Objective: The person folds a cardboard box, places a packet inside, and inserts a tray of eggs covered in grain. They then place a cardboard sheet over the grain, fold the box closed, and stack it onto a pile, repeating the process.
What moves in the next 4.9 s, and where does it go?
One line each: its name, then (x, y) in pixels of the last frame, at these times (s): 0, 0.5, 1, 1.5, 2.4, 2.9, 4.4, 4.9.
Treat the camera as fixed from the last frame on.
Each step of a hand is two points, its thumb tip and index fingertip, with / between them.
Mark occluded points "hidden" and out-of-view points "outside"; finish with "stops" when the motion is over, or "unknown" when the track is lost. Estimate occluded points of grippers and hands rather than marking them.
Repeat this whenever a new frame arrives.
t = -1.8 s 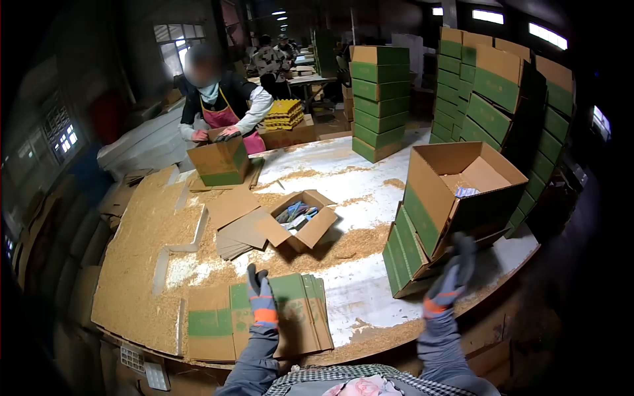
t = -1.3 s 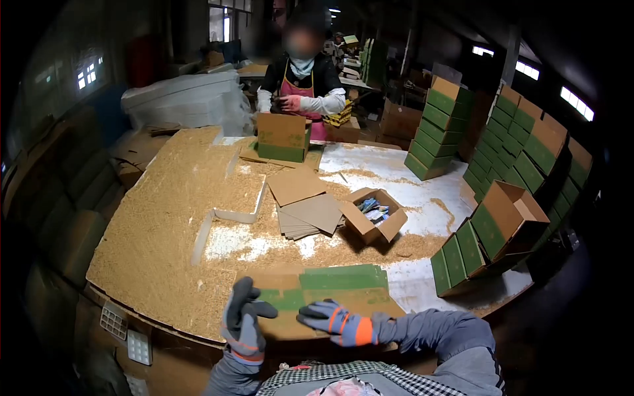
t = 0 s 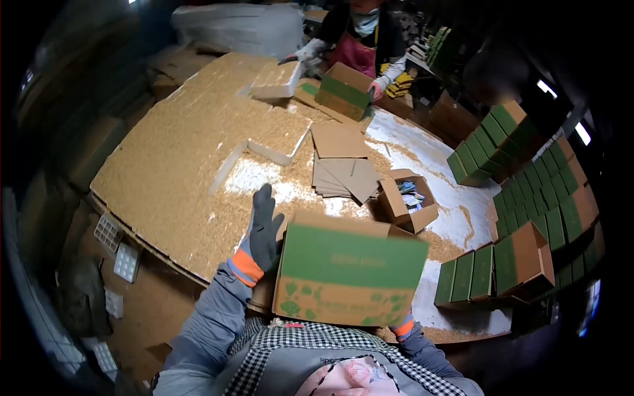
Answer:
green and brown cardboard box: (349, 269) (298, 274) (329, 269) (316, 262) (305, 270) (305, 270) (548, 264) (526, 251)
green and brown cardboard box: hidden hidden hidden (358, 296) (358, 296) (358, 296) (358, 296) (276, 262)
foam egg tray covered in grain: hidden (218, 239) (254, 163) (312, 256) (344, 255) hidden hidden hidden
plain cardboard sheet: hidden hidden hidden (345, 177) (350, 168) (324, 261) (554, 261) hidden
small colorful packet: hidden hidden hidden hidden (425, 206) (389, 248) (547, 261) hidden
left hand: (291, 239)/(276, 205) (277, 258)/(274, 227) (279, 244)/(277, 225) (266, 238)/(263, 221) (355, 195)/(365, 172) (292, 243)/(299, 244) (539, 268)/(549, 244) (237, 268)/(218, 244)
right hand: (379, 303)/(381, 287) (230, 215)/(227, 190) (305, 150)/(301, 124) (357, 265)/(359, 251) (426, 219)/(430, 212) (398, 254)/(402, 237) (561, 299)/(560, 291) (320, 269)/(352, 252)

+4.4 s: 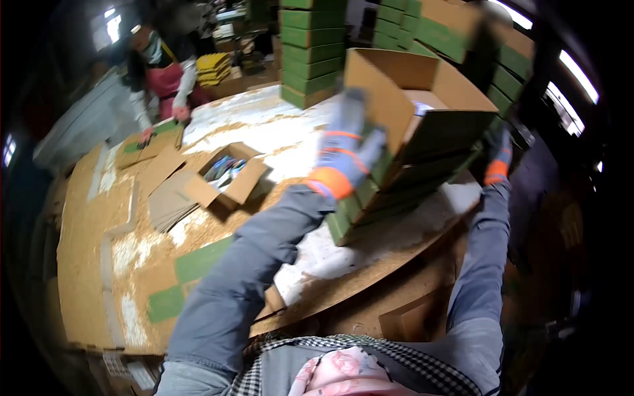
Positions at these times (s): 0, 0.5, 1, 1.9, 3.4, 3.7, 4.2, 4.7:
green and brown cardboard box: (418, 111) (297, 142) stops
green and brown cardboard box: (193, 287) (139, 312) (71, 312) (74, 302) (102, 316) (104, 303) (110, 287) (110, 287)
foam egg tray covered in grain: hidden hidden hidden hidden (93, 306) (109, 308) (111, 291) (111, 291)
plain cardboard sheet: (173, 196) (173, 196) (173, 196) (173, 196) (173, 196) (173, 196) (173, 196) (158, 194)
left hand: (381, 134)/(361, 89) (145, 329)/(126, 320) (63, 313)/(61, 305) (102, 332)/(92, 307) (82, 297)/(84, 290) (116, 323)/(114, 302) (120, 232)/(128, 231) (131, 214)/(136, 206)
right hand: (506, 131)/(495, 122) (185, 295)/(197, 264) (105, 328)/(85, 314) (99, 285)/(95, 266) (84, 276)/(91, 275) (115, 280)/(110, 279) (224, 180)/(227, 173) (219, 174)/(224, 166)

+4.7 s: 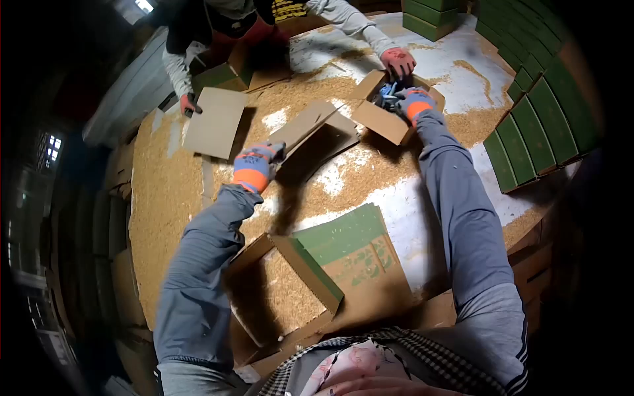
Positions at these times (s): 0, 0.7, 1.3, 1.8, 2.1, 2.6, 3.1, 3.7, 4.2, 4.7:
green and brown cardboard box: (277, 292) (272, 285) hidden (573, 75) (559, 51) hidden hidden hidden hidden hidden
green and brown cardboard box: (349, 262) (349, 262) (349, 262) (349, 262) (349, 262) (349, 262) (349, 262) (320, 268) (317, 235) (288, 254)
plain cardboard sheet: (305, 129) (277, 290) hidden hidden hidden hidden hidden hidden hidden hidden
small colorful packet: (393, 97) (255, 274) (537, 133) hidden hidden hidden hidden hidden hidden hidden
stack of green boxes: (523, 141) (523, 141) (523, 141) (523, 141) (523, 141) (552, 147) (570, 125) (573, 138) stops
left hand: (271, 161)/(278, 147) (241, 319)/(242, 308) unknown
right hand: (399, 101)/(401, 93) (334, 253)/(317, 234) unknown

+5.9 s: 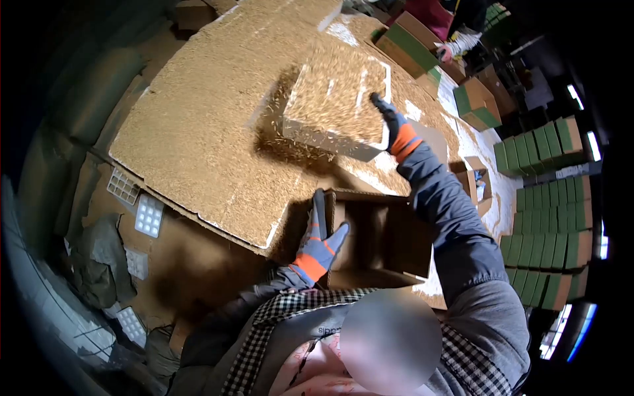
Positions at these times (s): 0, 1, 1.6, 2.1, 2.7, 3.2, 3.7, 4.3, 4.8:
green and brown cardboard box: (376, 240) (365, 247) (357, 243) (357, 243) (357, 243) (371, 230) (468, 244) stops
green and brown cardboard box: (419, 246) (419, 246) (419, 246) (419, 246) (419, 246) (419, 246) (419, 246) (425, 235) (396, 205)
foam egg tray covered in grain: (339, 99) (361, 255) (357, 246) (357, 246) (357, 246) hidden hidden hidden hidden
plain cardboard sheet: (427, 148) (427, 148) (433, 153) (425, 136) (349, 236) (369, 243) (480, 252) stops
small colorful packet: hidden hidden hidden (440, 161) (408, 190) (359, 229) (478, 252) stops
small brown box of packets: (474, 186) (474, 186) (474, 186) (452, 164) (433, 145) stops
left hand: (342, 227)/(325, 194) (376, 269)/(388, 253) (425, 173)/(435, 144) (418, 139)/(417, 131) (335, 271)/(334, 264) (354, 224)/(353, 213) (350, 254)/(337, 228) (444, 295)/(466, 279) (403, 214)/(411, 197)
right hand: (367, 125)/(368, 96) (413, 229)/(407, 220) (487, 189)/(489, 187) (464, 167)/(463, 166) (481, 205)/(491, 191) (443, 270)/(443, 252) (497, 256)/(508, 253) (442, 205)/(444, 178) (429, 262)/(432, 233)

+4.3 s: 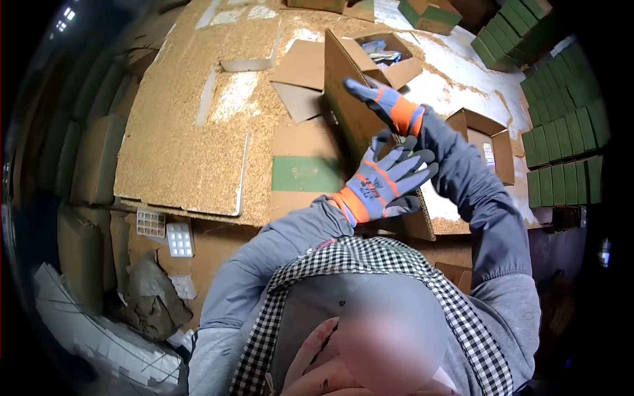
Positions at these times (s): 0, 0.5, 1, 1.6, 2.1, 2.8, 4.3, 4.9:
green and brown cardboard box: (371, 139) (327, 123) (358, 155) (303, 177) (341, 171) (337, 170) (333, 166) (506, 138)
foam egg tray covered in grain: (213, 168) (213, 168) (213, 168) (201, 175) (265, 67) (329, 166) hidden hidden
plain cardboard sheet: (299, 64) (299, 64) (299, 64) (299, 64) (299, 64) (299, 64) (299, 64) (490, 138)
small colorful packet: hidden hidden hidden hidden hidden hidden (333, 171) (507, 144)
left hand: (410, 197)/(428, 164) (328, 125)/(327, 105) (274, 139)/(253, 115) (280, 184)/(261, 156) (286, 162)/(278, 146) (276, 159)/(260, 139) (271, 172)/(271, 151) (464, 131)/(465, 132)
right hand: (361, 96)/(352, 70) (373, 162)/(371, 130) (406, 179)/(404, 162) (213, 142)/(208, 122) (352, 42)/(328, 26) (375, 138)/(374, 131) (370, 157)/(360, 136) (528, 171)/(521, 166)

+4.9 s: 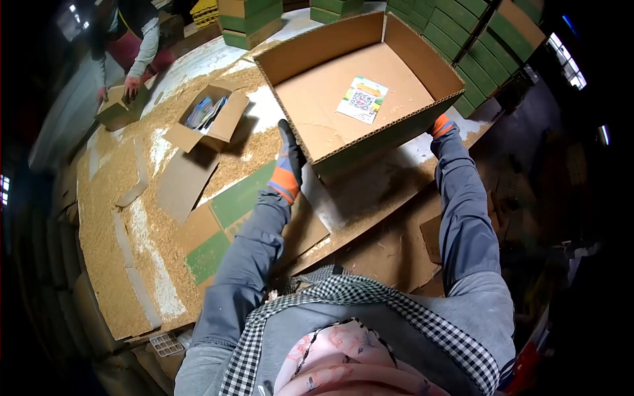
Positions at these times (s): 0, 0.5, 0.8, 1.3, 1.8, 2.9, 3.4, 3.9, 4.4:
green and brown cardboard box: (359, 94) (341, 109) stops
green and brown cardboard box: (243, 218) (243, 218) (216, 248) (98, 274) (141, 255) (138, 280) (149, 270) (135, 269) (148, 294)
foam egg tray covered in grain: hidden hidden (123, 178) (123, 178) (123, 178) (123, 178) (123, 178) (109, 184) (121, 262)
small colorful packet: (363, 99) (362, 117) hidden hidden hidden hidden hidden hidden hidden
left hand: (288, 140)/(299, 133) (287, 172)/(262, 156) (203, 276)/(175, 274) (104, 279)/(103, 264) (170, 282)/(165, 277) (148, 298)/(130, 281) (145, 284)/(128, 278) (137, 276)/(119, 273) (126, 274)/(120, 264)
right hand: (417, 100)/(408, 100) (413, 131)/(413, 123) (268, 210)/(279, 183) (139, 278)/(112, 264) (157, 214)/(139, 208) (151, 238)/(149, 218) (138, 184)/(134, 168) (124, 175)/(120, 163) (106, 212)/(114, 210)

